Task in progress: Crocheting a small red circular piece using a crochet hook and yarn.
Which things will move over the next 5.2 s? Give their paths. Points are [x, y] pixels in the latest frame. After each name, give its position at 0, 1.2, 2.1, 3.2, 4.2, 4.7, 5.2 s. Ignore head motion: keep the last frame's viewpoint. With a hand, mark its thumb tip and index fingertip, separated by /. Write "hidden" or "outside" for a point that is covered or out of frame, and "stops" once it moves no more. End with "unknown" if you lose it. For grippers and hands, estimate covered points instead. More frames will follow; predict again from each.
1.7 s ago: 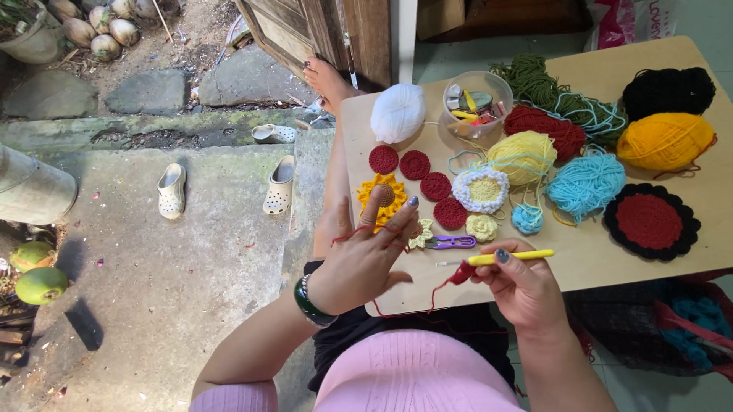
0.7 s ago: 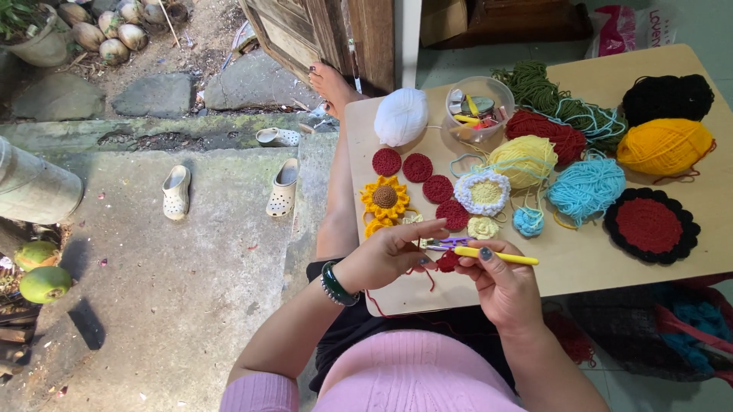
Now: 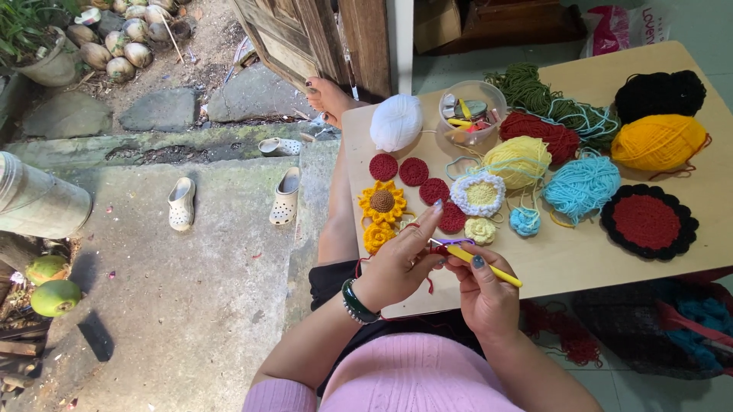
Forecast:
yellow crochet hook: [479, 263] [490, 249] [484, 251] [480, 253] stops
small red crochet piece with trailing yarn: [440, 252] [449, 245] [442, 253] [446, 256] [444, 263] stops
left hand: [441, 257]/[442, 206] [427, 245]/[433, 243] [424, 252]/[440, 247] [447, 267]/[435, 219] [432, 264]/[449, 234] [426, 261]/[452, 235] [436, 256]/[446, 234]
right hand: [477, 259]/[469, 242] [495, 251]/[485, 233] [482, 250]/[470, 235] [478, 251]/[464, 237] stops

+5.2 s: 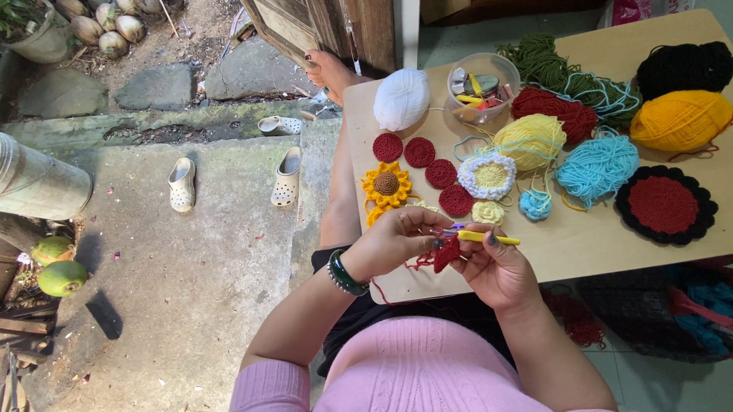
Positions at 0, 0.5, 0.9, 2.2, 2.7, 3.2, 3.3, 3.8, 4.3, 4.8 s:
yellow crochet hook: [483, 237] [482, 234] [482, 234] [490, 238] [489, 238] [495, 244] [499, 246] [496, 247] [486, 244] [485, 240]
left hand: [442, 243]/[452, 220] [424, 241]/[443, 201] [428, 235]/[436, 225] [436, 265]/[448, 242] [448, 257]/[449, 233] [440, 258]/[446, 240] [440, 264]/[447, 246] [446, 268]/[447, 247] [447, 252]/[434, 233] [446, 258]/[426, 233]
right hand: [489, 237]/[473, 227] [488, 233]/[471, 223] [489, 233]/[470, 225] [497, 236]/[477, 227] [496, 239]/[478, 224] [504, 241]/[486, 234] [507, 241]/[488, 234] [502, 247]/[483, 238] [490, 243]/[472, 232] [488, 239]/[474, 228]

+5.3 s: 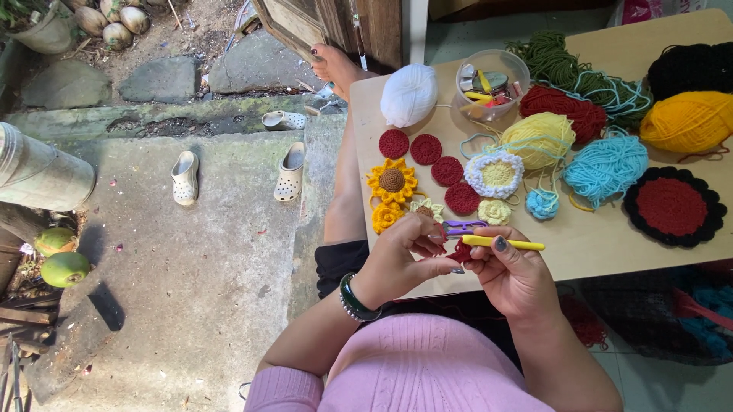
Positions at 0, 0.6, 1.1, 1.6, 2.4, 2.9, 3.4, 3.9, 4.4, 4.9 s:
yellow crochet hook: [494, 241] [507, 240] [483, 245] [488, 252] [484, 275] [510, 269] [498, 269] [454, 277] [484, 269] [490, 291]
small red crochet piece with trailing yarn: [459, 252] [462, 251] [444, 255] [457, 276] [463, 307] [488, 297] [475, 304] [436, 309] [457, 301] [466, 322]
left hand: [458, 268]/[440, 240] [418, 218]/[420, 213] [427, 224]/[446, 210] [411, 213]/[418, 184] [352, 182]/[363, 156] [320, 169]/[320, 131] [392, 249]/[469, 224] [350, 224]/[435, 184] [406, 186]/[417, 169] [443, 239]/[454, 185]
right hand: [497, 242]/[481, 231] [508, 238]/[493, 224] [489, 245]/[474, 231] [494, 246]/[469, 231] [482, 272]/[468, 276] [505, 267]/[494, 269] [496, 270]/[467, 227] [450, 279]/[433, 277] [482, 266]/[461, 265] [486, 294]/[466, 290]

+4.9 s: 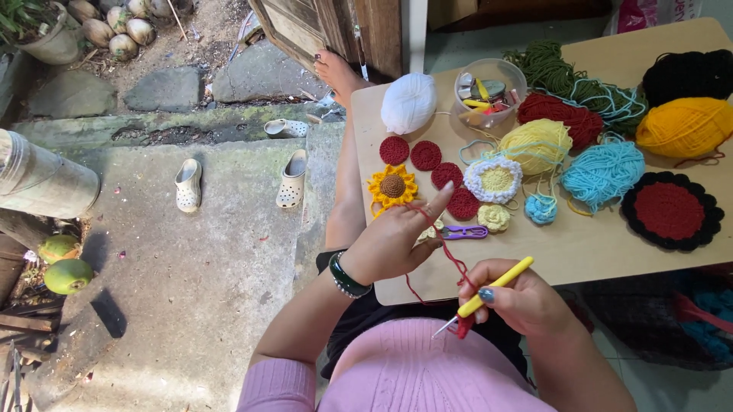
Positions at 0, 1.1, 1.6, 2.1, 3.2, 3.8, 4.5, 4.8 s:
yellow crochet hook: [488, 293] [488, 291] [489, 291] [491, 292] [478, 270] [516, 247] [505, 262] [500, 262]
small red crochet piece with trailing yarn: [464, 324] [463, 322] [462, 322] [465, 320] [454, 295] [470, 250] [464, 249] [464, 241]
left hand: [441, 242]/[451, 190] [422, 282]/[501, 210] [439, 281]/[488, 197] [440, 244]/[460, 164] [459, 268]/[472, 185] [461, 273]/[472, 195] [469, 259]/[467, 187] [463, 248]/[453, 177]
right hand: [484, 296]/[464, 293] [485, 291]/[469, 291] [484, 292]/[466, 292] [488, 292]/[471, 291] [472, 268]/[453, 252] [515, 245]/[501, 231] [504, 259]/[494, 242] [495, 258]/[489, 238]

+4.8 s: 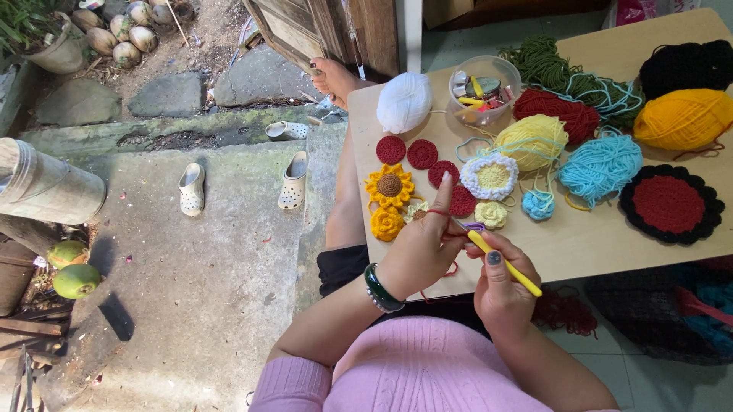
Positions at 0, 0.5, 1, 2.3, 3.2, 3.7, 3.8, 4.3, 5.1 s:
yellow crochet hook: [497, 257] [506, 247] [506, 241] [502, 246] [499, 243] [488, 243] [486, 244] [491, 241] [494, 247]
left hand: [459, 244]/[448, 173] [472, 249]/[473, 230] [476, 257]/[462, 248] [454, 267]/[468, 241] [443, 247]/[451, 232] [457, 254]/[468, 217] [455, 249]/[466, 216] [452, 244]/[459, 194] [453, 247]/[466, 208]
right hand: [491, 254]/[485, 234] [507, 249]/[500, 228] [510, 246]/[500, 230] [506, 247]/[492, 240] [502, 245]/[489, 232] [490, 244]/[480, 229] [488, 245]/[479, 231] [493, 242]/[484, 226] [492, 248]/[480, 233]

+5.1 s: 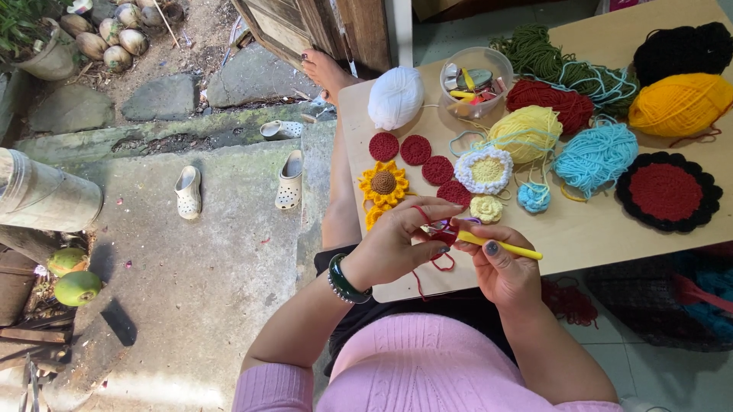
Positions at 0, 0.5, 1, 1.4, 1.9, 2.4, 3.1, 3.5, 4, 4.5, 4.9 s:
yellow crochet hook: [490, 243] [492, 240] [490, 241] [490, 235] [519, 237] [529, 242] [508, 297] [504, 308] [486, 299] [495, 304] [503, 305]
small red crochet piece with trailing yarn: [443, 236] [445, 239] [446, 226] [454, 233] [457, 268] [454, 265] [453, 257] [461, 260] [471, 266] [470, 265] [463, 271]
left hand: [448, 244]/[460, 205] [449, 249]/[465, 200] [448, 236]/[450, 178] [460, 242]/[462, 214] [453, 278]/[473, 206] [455, 280]/[467, 246] [457, 262]/[464, 237] [462, 276]/[453, 184] [469, 286]/[473, 205] [468, 281]/[467, 199] [460, 281]/[474, 217]
right hand: [488, 243]/[475, 228] [492, 242]/[481, 226] [485, 243]/[483, 220] [500, 234]/[487, 221] [512, 238]/[493, 243] [514, 242]/[496, 244] [483, 275]/[472, 268] [490, 300]/[484, 285] [472, 286]/[478, 285] [481, 293]/[482, 284] [487, 298]/[481, 288]

